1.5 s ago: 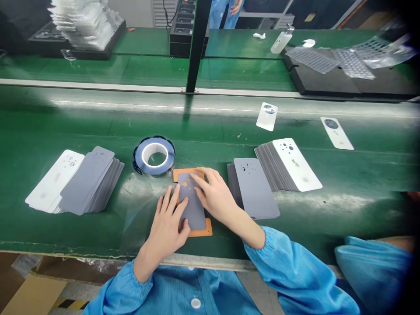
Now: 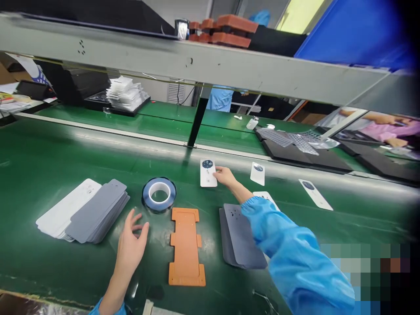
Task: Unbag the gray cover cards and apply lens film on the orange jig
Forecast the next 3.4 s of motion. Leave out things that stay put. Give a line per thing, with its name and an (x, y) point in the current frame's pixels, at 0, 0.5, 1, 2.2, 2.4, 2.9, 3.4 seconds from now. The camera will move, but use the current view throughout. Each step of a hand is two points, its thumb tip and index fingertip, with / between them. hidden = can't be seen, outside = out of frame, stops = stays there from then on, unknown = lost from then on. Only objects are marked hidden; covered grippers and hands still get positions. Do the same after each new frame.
gray and white phone cover card: (208, 173) (220, 179) stops
blue roll of lens film: (159, 193) (159, 193) (150, 184) (149, 180) stops
round black camera lens piece: (207, 164) (219, 173) stops
round black camera lens piece: hidden hidden (139, 229) (164, 226) (188, 219) (187, 219) (184, 226)
left hand: (146, 221)/(134, 209) (154, 228)/(154, 218) (143, 246)/(143, 241) (136, 233)/(133, 223) (134, 232)/(117, 213) (179, 227)/(178, 223) (178, 222)/(178, 232)
right hand: (211, 172)/(211, 170) (183, 199)/(177, 197) (156, 209)/(152, 204) (175, 223)/(167, 212) (197, 223)/(200, 207) (195, 224)/(201, 211) (195, 228)/(196, 216)

